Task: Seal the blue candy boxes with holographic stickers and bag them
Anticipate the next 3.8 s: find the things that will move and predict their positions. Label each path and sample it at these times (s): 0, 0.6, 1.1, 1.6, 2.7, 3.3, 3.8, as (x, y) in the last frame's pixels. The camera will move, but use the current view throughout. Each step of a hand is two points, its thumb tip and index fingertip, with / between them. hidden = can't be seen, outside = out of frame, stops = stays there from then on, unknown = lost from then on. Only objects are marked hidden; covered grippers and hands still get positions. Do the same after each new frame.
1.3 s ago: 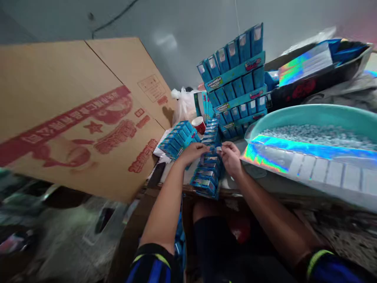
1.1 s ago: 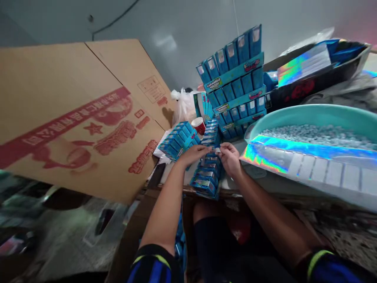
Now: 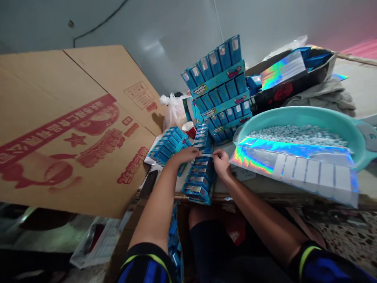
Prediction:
holographic sticker: (207, 156) (207, 157) (204, 158) (200, 160) hidden hidden hidden
holographic sticker: hidden hidden hidden (149, 172) (199, 154) (208, 145) (210, 145)
left hand: (202, 155)/(199, 158) (203, 156)/(198, 160) (201, 158)/(199, 162) (160, 160)/(164, 159) (194, 149)/(192, 142) (203, 144)/(198, 137) (207, 145)/(203, 139)
right hand: (214, 155)/(214, 154) (214, 154)/(216, 154) (213, 158)/(213, 157) (212, 164)/(209, 159) (201, 157)/(201, 158) (216, 141)/(211, 141) (212, 144)/(214, 141)

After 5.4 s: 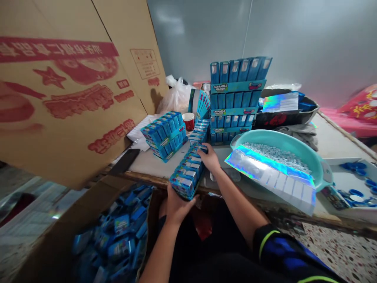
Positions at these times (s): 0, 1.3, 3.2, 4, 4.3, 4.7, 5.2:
display tray of blue candy boxes: (189, 171) (199, 120) stops
display tray of blue candy boxes: (163, 129) hidden (202, 190) stops
holographic sticker sheet: (272, 175) (272, 175) hidden (233, 203) (227, 201) (255, 210) (232, 239)
right hand: (198, 151)/(201, 146) (228, 197)/(221, 194) unknown

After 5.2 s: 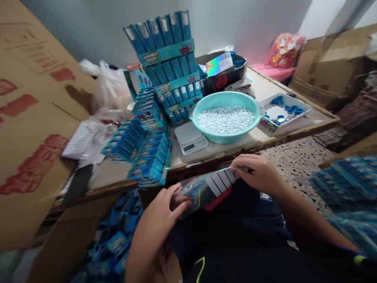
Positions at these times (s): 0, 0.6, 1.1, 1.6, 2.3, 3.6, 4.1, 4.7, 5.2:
holographic sticker sheet: (206, 188) (197, 188) (193, 187) (189, 138) (221, 120) (221, 120) (225, 128) (227, 127) (224, 129)
holographic sticker: hidden hidden hidden (180, 195) (138, 171) hidden (142, 169) stops
left hand: (186, 198)/(179, 182) (193, 186)/(194, 190) (189, 186)/(192, 175) (180, 200)/(177, 211) (126, 173)/(121, 178) (149, 149)/(152, 144) (220, 123)/(219, 118) (218, 122)/(219, 120) (220, 132)/(214, 138)
right hand: (231, 165)/(230, 169) (201, 179)/(199, 181) (198, 178)/(192, 182) (213, 134)/(209, 134) (154, 157)/(148, 140) (196, 141)/(203, 142) (230, 130)/(230, 121) stops

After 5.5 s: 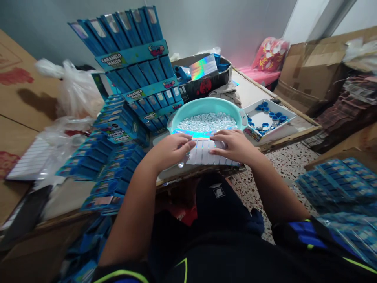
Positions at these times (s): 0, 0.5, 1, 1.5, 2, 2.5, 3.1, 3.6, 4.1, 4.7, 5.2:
holographic sticker sheet: (205, 149) (204, 148) (204, 148) (202, 149) (205, 152) (202, 163) stops
holographic sticker: (181, 164) (188, 158) (186, 161) (177, 180) (152, 201) (121, 223) (120, 226) (95, 232) (77, 210) (96, 195) (105, 195)
holographic sticker: (193, 153) (197, 150) (192, 157) (188, 176) (152, 214) (99, 234) (86, 250) (100, 188) (86, 188) (107, 169) (96, 174)
left hand: (196, 143)/(191, 156) (190, 161)/(190, 162) (186, 165)/(187, 166) (173, 186)/(178, 187) (139, 206)/(141, 209) (101, 230)/(118, 202) (97, 257)/(102, 258) (83, 245)/(68, 256) (79, 217)/(63, 217) (74, 200)/(72, 203) (85, 196)/(89, 198)
right hand: (210, 152)/(210, 140) (211, 150)/(210, 141) (211, 151)/(211, 141) (211, 150)/(211, 142) (185, 174)/(176, 163) (113, 260)/(121, 231) (134, 203)/(132, 207) (124, 196)/(135, 170) (61, 228)/(109, 167) (104, 199)/(111, 165) (106, 203)/(111, 173)

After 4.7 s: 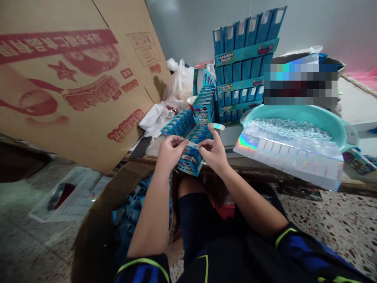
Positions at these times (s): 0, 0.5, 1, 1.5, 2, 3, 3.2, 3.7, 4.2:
holographic sticker: (217, 127) (212, 128) (212, 133) (208, 142) (206, 153) (209, 168) (203, 173) (199, 178) (196, 174)
left hand: (189, 140)/(183, 143) (187, 142)/(186, 145) (189, 146)/(186, 145) (193, 140)/(190, 132) (200, 152)/(195, 138) (209, 172)/(208, 166) (192, 172)/(206, 170) (181, 167)/(195, 174) (189, 171)/(185, 167)
right hand: (199, 148)/(206, 129) (200, 151)/(204, 133) (201, 154)/(206, 139) (205, 154)/(203, 149) (223, 150)/(204, 152) (213, 165)/(214, 164) (212, 165)/(214, 165) (213, 186)/(207, 196) (214, 177)/(206, 187)

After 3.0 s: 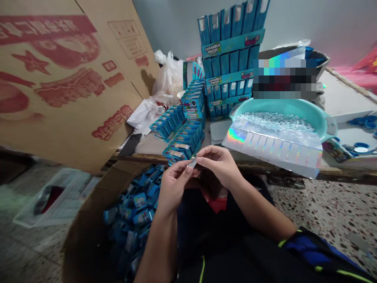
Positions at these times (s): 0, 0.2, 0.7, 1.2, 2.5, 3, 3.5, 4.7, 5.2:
holographic sticker sheet: (273, 146) (273, 146) (273, 146) (273, 146) (273, 146) (273, 146) (273, 146) (273, 146) (269, 139)
holographic sticker: (193, 163) (186, 168) (182, 173) (181, 169) (189, 145) (179, 130) (187, 138) (195, 129) (195, 129)
left hand: (192, 167)/(194, 162) (173, 167)/(191, 165) (162, 163)/(179, 170) (173, 167)/(170, 163) (178, 157)/(178, 154) (174, 128)/(175, 134) (182, 134)/(181, 137) unknown
right hand: (194, 160)/(197, 158) (193, 160)/(196, 160) (194, 180)/(187, 190) (197, 172)/(189, 182) (194, 133)/(195, 137) (185, 123)/(189, 127) (193, 137)/(200, 137) (194, 147)/(192, 136) (273, 136)/(273, 132)

